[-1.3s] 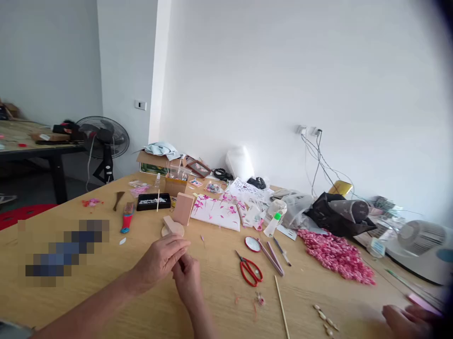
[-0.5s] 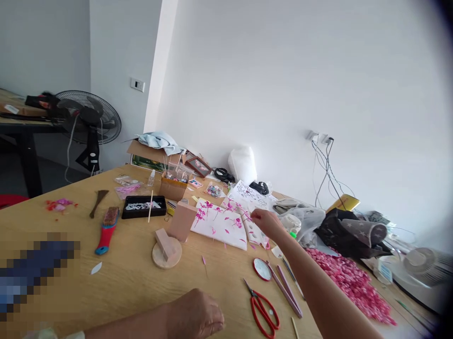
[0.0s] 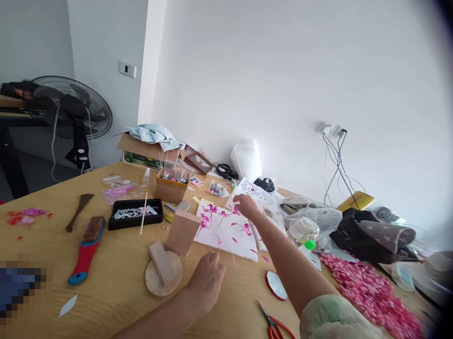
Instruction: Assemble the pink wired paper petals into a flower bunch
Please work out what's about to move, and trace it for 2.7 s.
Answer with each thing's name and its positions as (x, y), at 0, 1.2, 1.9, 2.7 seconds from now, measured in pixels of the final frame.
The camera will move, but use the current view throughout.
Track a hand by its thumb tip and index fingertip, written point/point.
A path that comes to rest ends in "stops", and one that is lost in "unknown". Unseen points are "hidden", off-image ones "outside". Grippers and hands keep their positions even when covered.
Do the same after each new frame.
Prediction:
right hand: (238, 205)/(233, 202) (230, 210)/(230, 215) (233, 209)/(232, 213) (234, 212)/(234, 216)

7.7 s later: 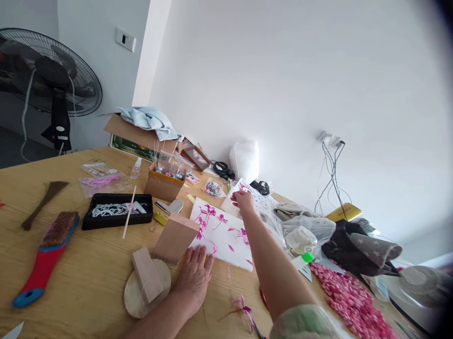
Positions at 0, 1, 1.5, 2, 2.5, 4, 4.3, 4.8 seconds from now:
branched pink paper flower sprig: (243, 190) (216, 318) stops
small pink wired petal: hidden hidden hidden hidden hidden (275, 248) (290, 279) (273, 263)
right hand: (235, 192)/(230, 194) outside (267, 229)/(262, 229) (251, 229)/(251, 234) (250, 225)/(250, 229) (273, 236)/(275, 240) (298, 275)/(297, 277) (258, 215)/(257, 220)

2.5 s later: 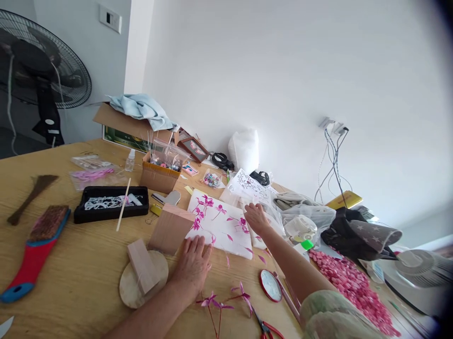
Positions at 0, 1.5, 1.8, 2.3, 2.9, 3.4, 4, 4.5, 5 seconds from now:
small pink wired petal: hidden (274, 237) (288, 268) (271, 252) (271, 252) (271, 252) (271, 252) (271, 252) hidden
right hand: (248, 216)/(248, 220) (271, 225)/(273, 229) (297, 265)/(296, 266) (257, 206)/(255, 210) (249, 209)/(246, 214) (238, 212)/(239, 209) (239, 214)/(239, 209) (248, 199)/(244, 202) unknown

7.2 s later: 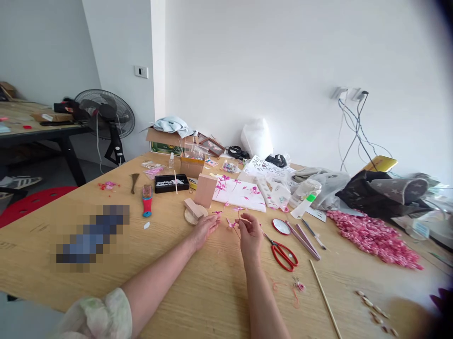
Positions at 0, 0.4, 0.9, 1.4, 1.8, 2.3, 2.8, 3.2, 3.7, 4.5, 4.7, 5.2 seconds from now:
pink wired petal bunch: (225, 215) (232, 212) (224, 211) (213, 211) (223, 210) (219, 214) (225, 216) (229, 220) (229, 219) (227, 219) (227, 219) (231, 217)
left hand: (218, 216)/(222, 216) (224, 219)/(225, 220) (227, 214)/(227, 212) (215, 211)/(216, 210) (222, 218)/(224, 215) (222, 220)/(223, 219) (227, 227)/(229, 229) (230, 231)/(232, 236) (228, 229)/(229, 232) (225, 230)/(220, 233) (228, 228)/(221, 232) (220, 219)/(218, 223)
right hand: (240, 221)/(242, 216) (240, 221)/(244, 215) (229, 222)/(229, 219) (217, 226)/(217, 225) (225, 222)/(224, 224) (222, 224)/(221, 226) (234, 222)/(227, 220) (233, 225)/(232, 228) (231, 224)/(232, 228) (226, 225)/(227, 231) (225, 225)/(227, 231) (237, 221)/(237, 226)

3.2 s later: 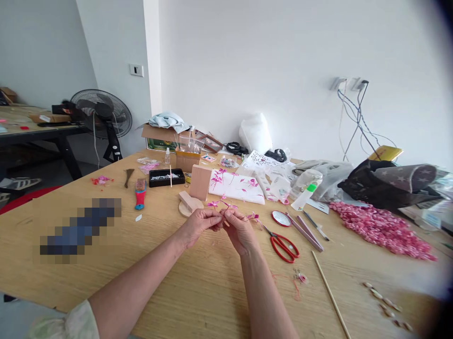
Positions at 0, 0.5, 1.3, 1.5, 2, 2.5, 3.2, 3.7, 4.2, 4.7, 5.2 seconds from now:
pink wired petal bunch: (222, 207) (223, 207) (220, 208) (221, 208) (225, 205) (223, 205) (217, 204) (212, 203) stops
left hand: (223, 218)/(225, 224) (221, 217)/(223, 220) (218, 219)/(213, 222) (221, 216)/(215, 220) (213, 207)/(212, 212) (213, 207)/(221, 211) (217, 211)/(223, 208) (212, 206)/(212, 206) (211, 205)/(211, 207) (210, 205)/(209, 208) (213, 206)/(210, 212)
right hand: (227, 213)/(226, 216) (225, 212)/(226, 216) (220, 214)/(222, 220) (220, 215)/(222, 220) (231, 209)/(232, 215) (225, 210)/(227, 215) (217, 213)/(220, 212) (218, 212)/(218, 216) (212, 216)/(212, 223) (210, 214)/(213, 225) (208, 218)/(210, 227)

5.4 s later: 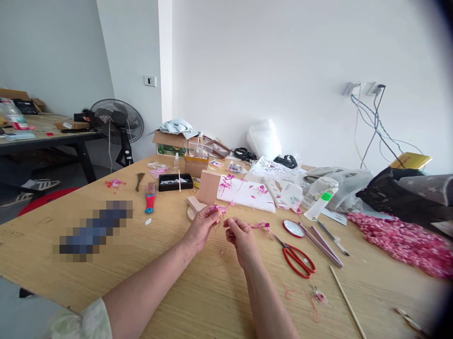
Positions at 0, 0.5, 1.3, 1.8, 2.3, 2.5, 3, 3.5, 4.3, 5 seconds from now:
pink wired petal bunch: (221, 210) (222, 212) (231, 211) (232, 211) (233, 209) (232, 210) (234, 209) stops
left hand: (222, 212)/(219, 216) (224, 214)/(223, 219) (227, 218)/(227, 220) (227, 216)/(225, 221) (223, 213)/(219, 218) (223, 213)/(219, 219) (225, 213)/(221, 220) (229, 217)/(224, 225) (222, 209)/(218, 218) (226, 216)/(223, 224)
right hand: (226, 219)/(225, 227) (222, 223)/(222, 230) (227, 221)/(231, 227) (229, 223)/(232, 222) (233, 222)/(235, 222) (235, 220)/(232, 218) (235, 220)/(235, 223) (234, 221)/(239, 228) (236, 220)/(234, 223) (237, 220)/(242, 226)

